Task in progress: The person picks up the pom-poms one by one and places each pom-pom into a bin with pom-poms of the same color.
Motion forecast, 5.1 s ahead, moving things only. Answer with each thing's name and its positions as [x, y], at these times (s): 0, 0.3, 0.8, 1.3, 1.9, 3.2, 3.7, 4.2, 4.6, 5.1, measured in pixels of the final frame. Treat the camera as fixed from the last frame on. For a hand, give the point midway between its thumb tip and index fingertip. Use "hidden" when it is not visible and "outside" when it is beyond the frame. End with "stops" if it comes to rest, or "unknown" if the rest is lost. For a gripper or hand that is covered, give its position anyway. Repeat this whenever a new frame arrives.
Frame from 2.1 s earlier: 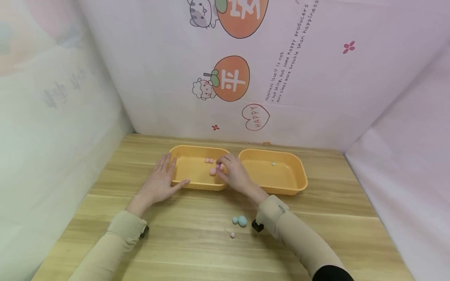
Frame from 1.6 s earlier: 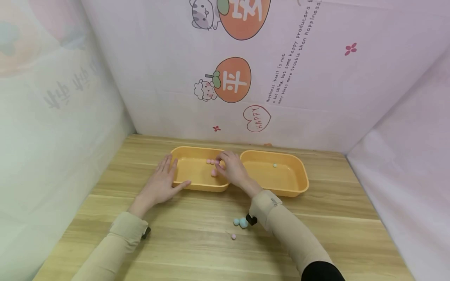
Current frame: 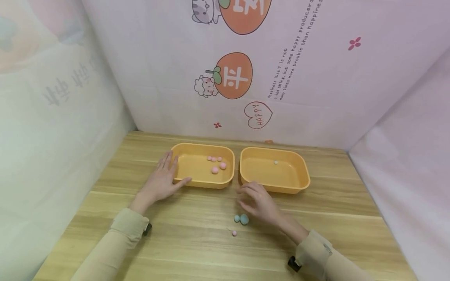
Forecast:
small pink pom-pom: [234, 233] [234, 233] [234, 233] [233, 230] [234, 227] [232, 209] [232, 198] [230, 179] [225, 169] [221, 161]
right hand: [242, 198] [240, 209] [236, 227] [237, 230] [236, 229] [236, 210] [235, 198] [232, 181] [228, 171] [224, 161]

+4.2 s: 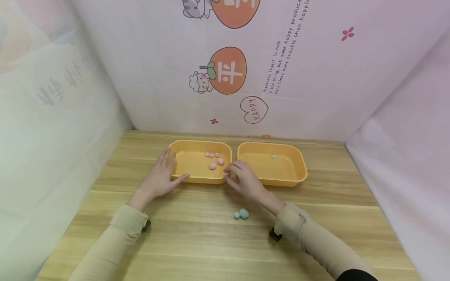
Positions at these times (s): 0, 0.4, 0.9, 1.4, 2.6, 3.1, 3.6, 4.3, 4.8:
small pink pom-pom: [226, 174] [222, 165] [217, 157] [215, 155] [204, 156] stops
right hand: [229, 176] [225, 167] [221, 157] [218, 156] [226, 158] [253, 160] [285, 163] [293, 164] [294, 165]

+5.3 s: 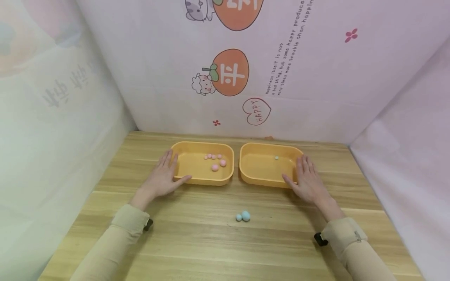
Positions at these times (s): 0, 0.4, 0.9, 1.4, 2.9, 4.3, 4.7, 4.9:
left hand: [187, 164] [191, 163] [205, 169] [217, 181] [238, 213] stops

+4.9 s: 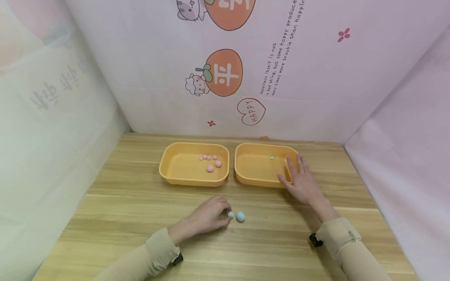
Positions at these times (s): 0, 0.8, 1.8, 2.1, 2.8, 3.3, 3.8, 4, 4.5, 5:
medium light blue pom-pom: [231, 215] [231, 202] [238, 179] [241, 174] [248, 163] [252, 159] [254, 158] [255, 157] [253, 161] [252, 165]
left hand: [235, 217] [236, 204] [243, 182] [245, 177] [252, 166] [257, 161] [259, 159] [260, 159] [259, 159] [258, 170]

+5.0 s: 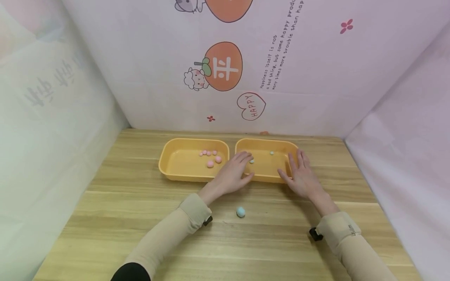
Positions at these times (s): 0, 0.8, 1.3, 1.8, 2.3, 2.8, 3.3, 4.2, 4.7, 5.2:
large light blue pom-pom: [240, 212] [240, 212] [240, 212] [240, 212] [240, 212] [242, 212] [244, 206] [249, 193] [255, 187] [258, 181]
left hand: [258, 166] [258, 194] [249, 205] [247, 213] [248, 215] [248, 214] [249, 208] [255, 196] [261, 188] [264, 183]

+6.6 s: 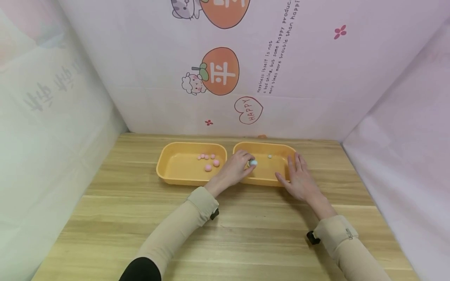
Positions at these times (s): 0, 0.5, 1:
large light blue pom-pom: [253, 163] [252, 163] [252, 172]

